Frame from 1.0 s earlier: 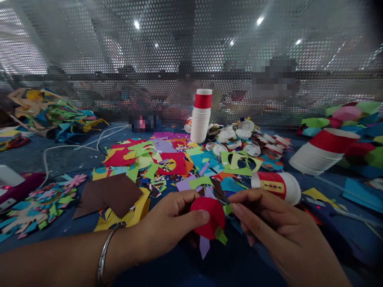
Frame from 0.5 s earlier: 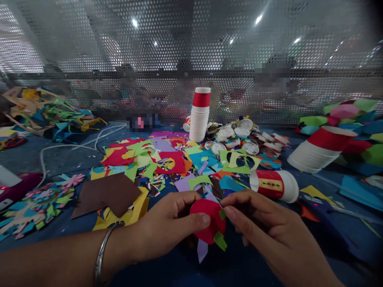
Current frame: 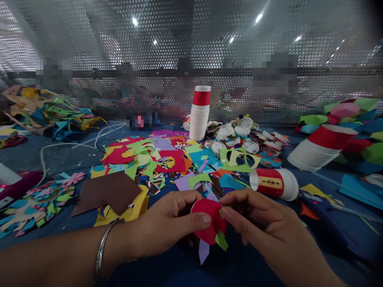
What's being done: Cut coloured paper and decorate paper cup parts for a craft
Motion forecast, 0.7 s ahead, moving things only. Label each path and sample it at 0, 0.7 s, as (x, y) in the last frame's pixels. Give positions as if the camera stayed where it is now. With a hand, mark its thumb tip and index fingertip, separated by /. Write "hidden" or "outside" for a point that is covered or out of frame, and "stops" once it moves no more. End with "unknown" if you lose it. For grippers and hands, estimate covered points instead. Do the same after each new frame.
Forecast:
small green paper strip: (222, 214) (228, 245)
left hand: (216, 216)/(209, 221) (219, 235)/(209, 233)
right hand: (223, 209)/(220, 207) (215, 214)/(211, 211)

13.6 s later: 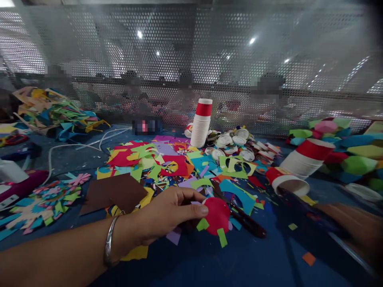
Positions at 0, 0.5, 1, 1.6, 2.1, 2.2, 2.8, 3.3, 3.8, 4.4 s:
red paper disc craft on white cup base: (215, 216) (202, 186) (199, 181) (198, 181) (198, 180) (198, 180) (199, 182) (200, 184) (200, 186) (200, 192)
small green paper strip: (222, 238) (210, 201) (207, 194) (205, 194) (205, 193) (205, 193) (206, 195) (207, 197) (204, 200) (199, 208)
left hand: (213, 210)/(210, 210) (197, 182)/(195, 186) (194, 175)/(192, 181) (194, 175)/(191, 180) (193, 175)/(189, 180) (193, 176)/(190, 180) (194, 177)/(191, 181) (195, 177)/(191, 182) (195, 177)/(194, 183) (198, 180)/(200, 187)

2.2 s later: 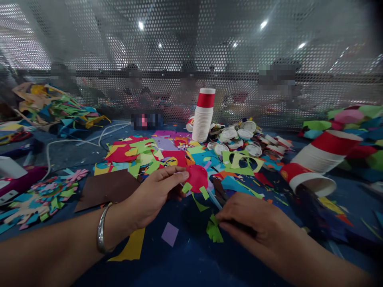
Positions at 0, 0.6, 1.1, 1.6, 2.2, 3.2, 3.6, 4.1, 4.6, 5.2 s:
red paper disc craft on white cup base: (196, 178) (197, 180) (198, 182) (198, 184) (198, 191) (198, 195) (199, 210) (200, 223) (200, 230) (193, 193)
small green paper strip: (204, 192) (205, 194) (206, 196) (203, 200) (196, 208) (195, 214) (190, 229) (188, 240) (186, 246) (186, 210)
small green paper strip: hidden hidden hidden hidden hidden (220, 215) (220, 217) (215, 230) (214, 236) (207, 192)
left hand: (191, 173)/(188, 177) (192, 174)/(189, 178) (193, 174)/(189, 179) (193, 175)/(192, 181) (196, 178)/(198, 186) (197, 181)/(202, 193) (203, 194)/(199, 208) (206, 206)/(190, 218) (209, 214)/(194, 226) (195, 177)/(192, 191)
right hand: (225, 223)/(216, 225) (221, 215)/(214, 221) (220, 218)/(215, 220) (227, 221)/(219, 226) (224, 221)/(219, 224) (224, 214)/(223, 218) (222, 218)/(225, 216) (217, 228)/(217, 227) (213, 233)/(215, 227) (220, 229)/(220, 225)

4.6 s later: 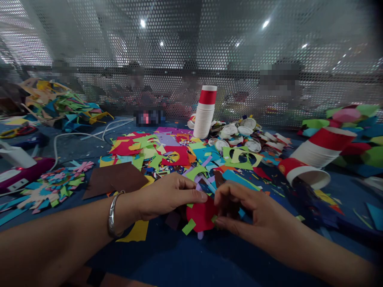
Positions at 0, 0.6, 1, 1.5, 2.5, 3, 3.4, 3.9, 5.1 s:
red paper disc craft on white cup base: (202, 214) (195, 181) (195, 180) (199, 186) (203, 214) (204, 216) (206, 216) (207, 216) (218, 189)
small green paper strip: (189, 227) (189, 196) (188, 195) (185, 197) hidden hidden hidden (190, 215) hidden
small green paper strip: (215, 219) (208, 180) (208, 179) (210, 192) (209, 232) (210, 235) (212, 232) (213, 232) hidden
small green paper strip: hidden hidden hidden (223, 209) (218, 216) (218, 218) (218, 214) hidden hidden
left hand: (211, 199)/(196, 211) (198, 166)/(195, 179) (197, 165)/(194, 176) (206, 182)/(201, 189) (212, 215)/(201, 212) (215, 218)/(201, 215) (220, 220)/(207, 217) (222, 206)/(208, 219) (193, 198)/(206, 164)
right hand: (214, 217)/(215, 212) (221, 215)/(220, 212) (223, 221)/(221, 221) (224, 204)/(225, 209) (217, 211)/(219, 213) (217, 214)/(221, 216) (219, 212)/(218, 210) (222, 211)/(220, 205) (228, 190)/(227, 178)

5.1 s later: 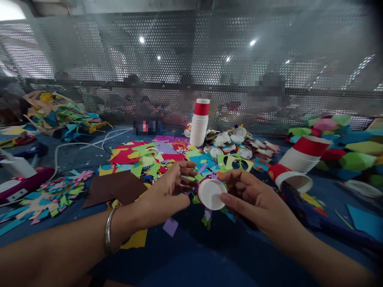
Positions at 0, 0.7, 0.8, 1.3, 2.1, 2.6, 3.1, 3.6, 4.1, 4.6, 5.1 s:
left hand: (189, 202)/(200, 171) (208, 200)/(204, 197) (209, 201)/(206, 198) (196, 179)/(194, 191) (209, 205)/(206, 178) (209, 196)/(202, 188) (212, 205)/(202, 196) (213, 203)/(202, 198) (212, 201)/(201, 195) (213, 202)/(201, 197) (208, 198)/(200, 193)
right hand: (220, 194)/(220, 183) (220, 190)/(218, 181) (219, 191)/(218, 181) (222, 191)/(221, 181) (221, 193)/(220, 183) (226, 182)/(224, 185) (224, 183)/(224, 195) (223, 182)/(224, 195) (222, 184)/(223, 196) (222, 190)/(223, 198) (226, 184)/(217, 187)

